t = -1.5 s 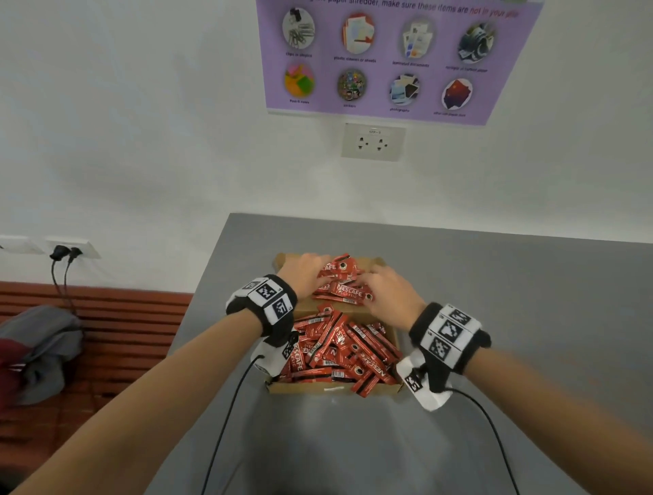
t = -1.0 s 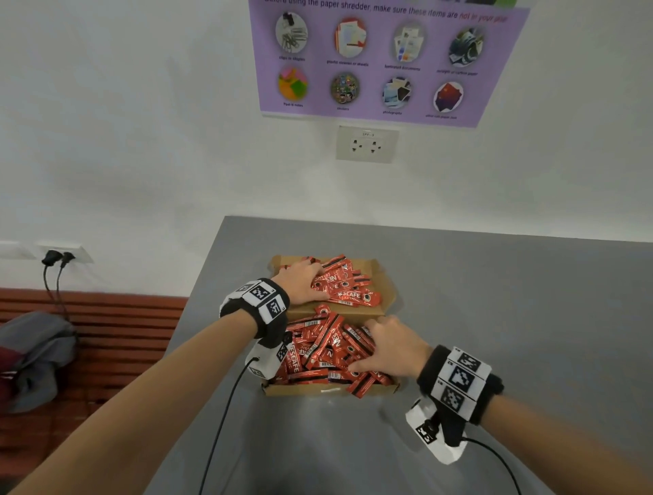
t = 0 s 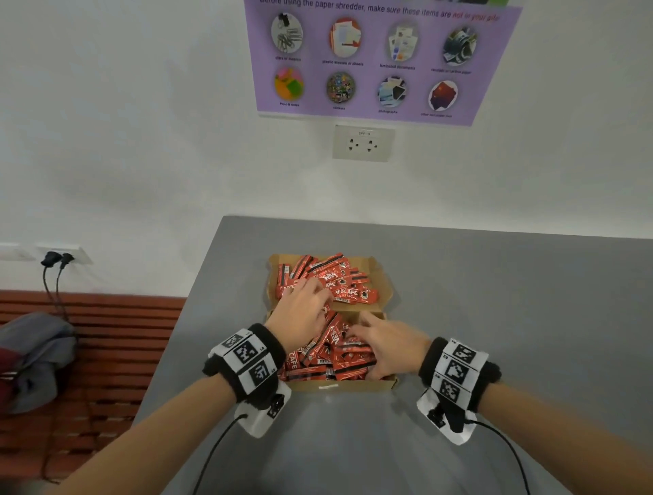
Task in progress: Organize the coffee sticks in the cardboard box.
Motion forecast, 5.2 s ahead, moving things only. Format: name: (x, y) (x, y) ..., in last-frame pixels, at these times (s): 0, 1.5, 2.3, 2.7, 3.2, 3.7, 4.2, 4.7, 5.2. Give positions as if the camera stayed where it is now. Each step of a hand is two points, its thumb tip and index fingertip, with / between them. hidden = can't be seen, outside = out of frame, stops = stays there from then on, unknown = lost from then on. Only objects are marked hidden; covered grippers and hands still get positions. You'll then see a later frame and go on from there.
bundle of red coffee sticks: (329, 335) (337, 292) (320, 283) (307, 295) (318, 304) (323, 310) (321, 306) (321, 307) (323, 317)
left hand: (326, 303)/(334, 294) (355, 281)/(359, 275) (335, 283)/(342, 290) (332, 289)/(318, 304) (338, 319)/(338, 313) (345, 327)/(341, 314) (341, 331)/(337, 295) (344, 322)/(346, 309) (336, 324)/(334, 309)
right hand: (362, 375)/(348, 333) (320, 316)/(339, 270) (320, 308)/(345, 249) (333, 372)/(340, 317) (325, 294)/(318, 267) (335, 289)/(330, 290) (328, 301)/(333, 296) (330, 283)/(322, 248) (336, 372)/(336, 325)

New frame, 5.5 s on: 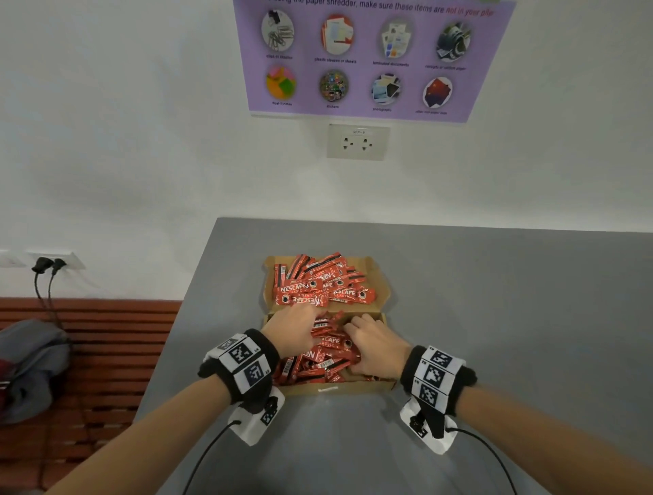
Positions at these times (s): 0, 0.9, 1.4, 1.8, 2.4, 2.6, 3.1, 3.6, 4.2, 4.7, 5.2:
bundle of red coffee sticks: (317, 327) (297, 300) (304, 301) (305, 298) (304, 292) (300, 293) (305, 300) (303, 306) (320, 349) (318, 344) (342, 374)
small bunch of red coffee sticks: (341, 345) (349, 296) (356, 269) (340, 283) hidden hidden hidden hidden hidden hidden hidden
red Nescafe coffee stick: hidden hidden hidden hidden hidden hidden (345, 334) (345, 334) (345, 334) (351, 331) (362, 317)
left hand: (324, 336)/(329, 314) (321, 280)/(317, 281) (329, 302)/(321, 301) (332, 288)/(332, 283) (328, 278)/(326, 271) (321, 277)/(318, 267) (330, 292)/(325, 273) (316, 316)/(320, 299) (320, 361)/(333, 333) (316, 357)/(331, 322) (330, 381)/(337, 368)
right hand: (342, 366)/(343, 330) (344, 298)/(344, 286) (348, 280)/(347, 269) (325, 306)/(331, 292) (296, 328)/(308, 269) (302, 320)/(325, 257) (333, 257)/(335, 239) (343, 299)/(336, 287) (351, 334)/(352, 319) (358, 328)/(360, 326) (367, 322)/(372, 320)

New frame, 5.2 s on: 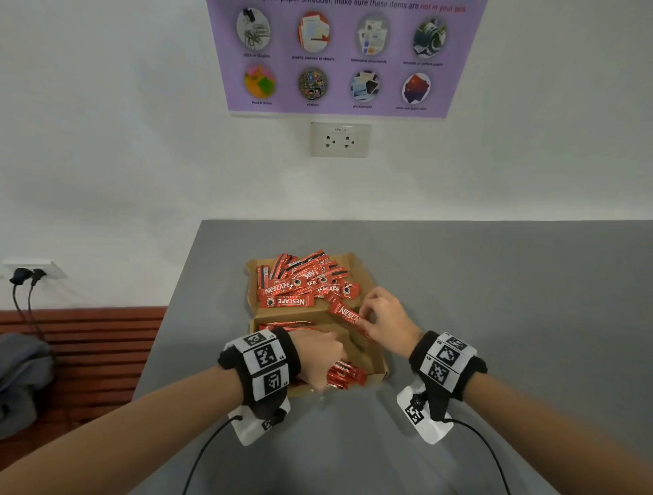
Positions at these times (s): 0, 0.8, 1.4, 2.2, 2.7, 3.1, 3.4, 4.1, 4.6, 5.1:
bundle of red coffee sticks: (332, 371) (293, 316) (320, 351) (315, 362) (316, 362) (316, 363) (316, 363) (315, 363) (313, 363) (311, 355)
red Nescafe coffee stick: (348, 314) (350, 320) (350, 318) (333, 322) (333, 325) (335, 325) (335, 324) (329, 324) (336, 326) (336, 326)
left hand: (320, 380)/(326, 366) (296, 333)/(286, 319) (315, 366)/(327, 346) (307, 376)/(312, 348) (308, 379)/(312, 349) (309, 379)/(312, 349) (309, 380)/(312, 350) (311, 381)/(316, 347) (307, 380)/(315, 347) (311, 373)/(332, 334)
right hand: (355, 319)/(360, 316) (354, 323)/(359, 322) (355, 323)/(361, 325) (346, 312)/(340, 316) (337, 322)/(347, 318) (350, 323)/(355, 303) (351, 321)/(357, 313) (325, 326)/(336, 311) (361, 324)/(372, 324) (357, 313)/(371, 320)

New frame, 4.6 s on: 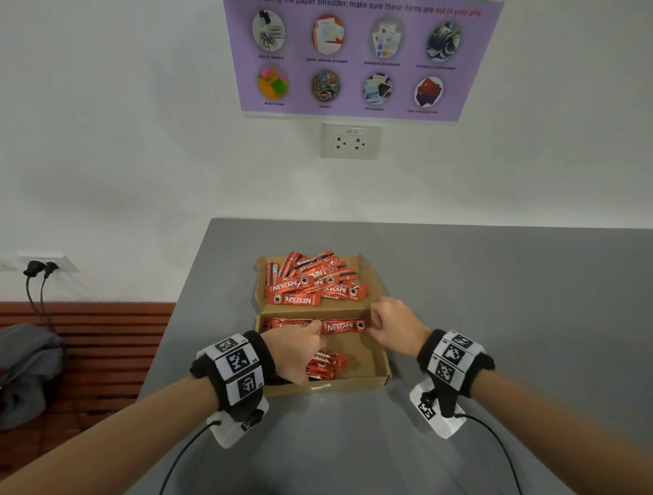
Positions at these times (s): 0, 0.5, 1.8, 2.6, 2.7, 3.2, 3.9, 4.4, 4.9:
bundle of red coffee sticks: (318, 363) (317, 355) (297, 310) (307, 330) (309, 325) (315, 342) (308, 322) (288, 306) (300, 311)
red Nescafe coffee stick: hidden hidden (344, 301) (338, 323) (337, 324) (338, 331) stops
red Nescafe coffee stick: hidden hidden hidden hidden hidden hidden (327, 299) (344, 284) (342, 304)
left hand: (312, 380)/(321, 348) (317, 373)/(338, 335) (333, 310)/(317, 275) (310, 344)/(322, 323) (313, 337)/(322, 313) (314, 359)/(325, 339) (339, 332)/(335, 321) (311, 288)/(307, 289) (335, 309)/(315, 287)
right hand: (368, 326)/(379, 326) (363, 314)/(378, 322) (358, 288)/(348, 300) (354, 324)/(354, 322) (352, 322)/(349, 323) (351, 328)/(349, 325) (329, 296)/(329, 292) (365, 270)/(365, 278) (356, 293)/(348, 285)

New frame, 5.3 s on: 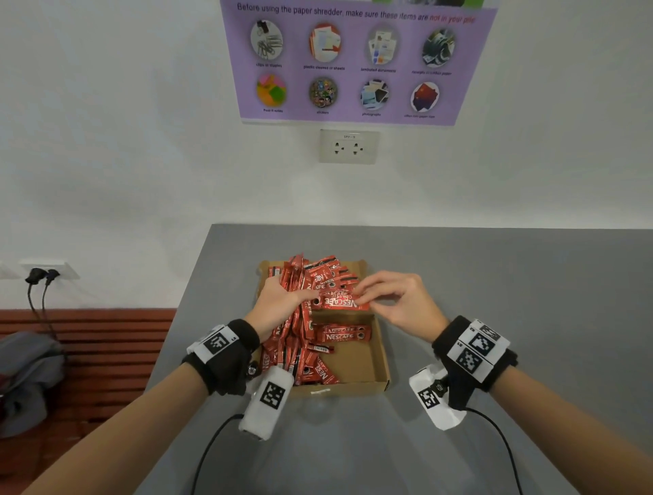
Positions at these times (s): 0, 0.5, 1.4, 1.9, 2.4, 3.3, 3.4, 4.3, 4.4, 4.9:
bundle of red coffee sticks: (296, 308) (305, 306) (317, 321) (314, 319) (309, 321) (305, 319) (302, 315) (304, 338) (305, 348) (309, 354)
red Nescafe coffee stick: (342, 301) (343, 317) (342, 338) (341, 337) (334, 336) (349, 339) (349, 339) hidden hidden hidden
red Nescafe coffee stick: hidden hidden hidden hidden hidden (330, 325) (327, 321) (340, 337) stops
left hand: (327, 288)/(310, 275) (335, 284)/(326, 271) (330, 328)/(336, 308) (324, 327)/(329, 307) (313, 324)/(313, 303) (346, 304)/(340, 283) (339, 289)/(319, 275) (315, 353)/(313, 344) (314, 365)/(310, 356) (323, 369)/(320, 357)
right hand: (366, 299)/(354, 300) (338, 302)/(340, 291) (357, 336)/(356, 333) (356, 336)/(360, 331) (338, 332)/(341, 330) (327, 288)/(327, 278) (331, 289)/(330, 273) (354, 336)/(352, 331) stops

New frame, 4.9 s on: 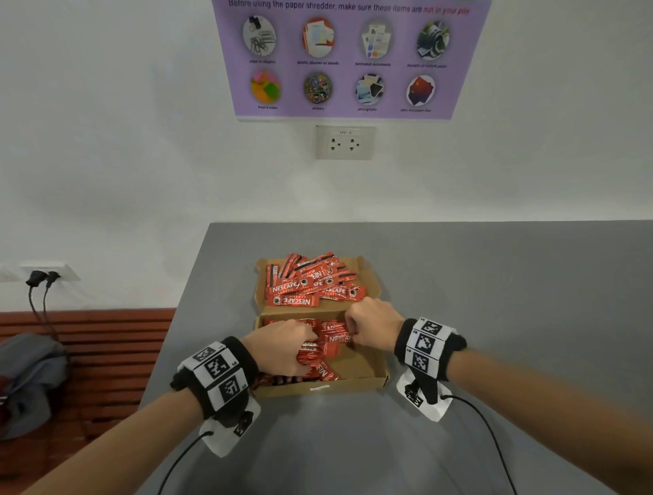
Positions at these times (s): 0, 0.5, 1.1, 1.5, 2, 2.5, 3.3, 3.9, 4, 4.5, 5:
bundle of red coffee sticks: (308, 351) (309, 360) (304, 328) (308, 323) (288, 316) (302, 318) (304, 354) (297, 323) stops
red Nescafe coffee stick: hidden hidden hidden (323, 304) (345, 284) (335, 288) (335, 338) (342, 343) stops
red Nescafe coffee stick: hidden hidden hidden hidden hidden hidden hidden hidden (315, 328) (329, 306) (335, 316)
left hand: (323, 366)/(319, 354) (316, 372)/(314, 362) (319, 335)/(321, 325) (337, 328)/(336, 307) (312, 294)/(308, 285) (334, 296)/(328, 283) (314, 371)/(311, 360) (317, 315)/(315, 312) (321, 289)/(313, 295) (316, 292)/(317, 294) (324, 293)/(321, 281)
right hand: (352, 330)/(353, 330) (352, 332)/(354, 330) (345, 315)/(347, 309) (329, 295)/(327, 291) (356, 274)/(354, 266) (337, 295)/(340, 277) (351, 329)/(344, 333) (341, 296)/(342, 297) (326, 307)/(325, 305) (345, 303)/(344, 303) (338, 298)/(337, 287)

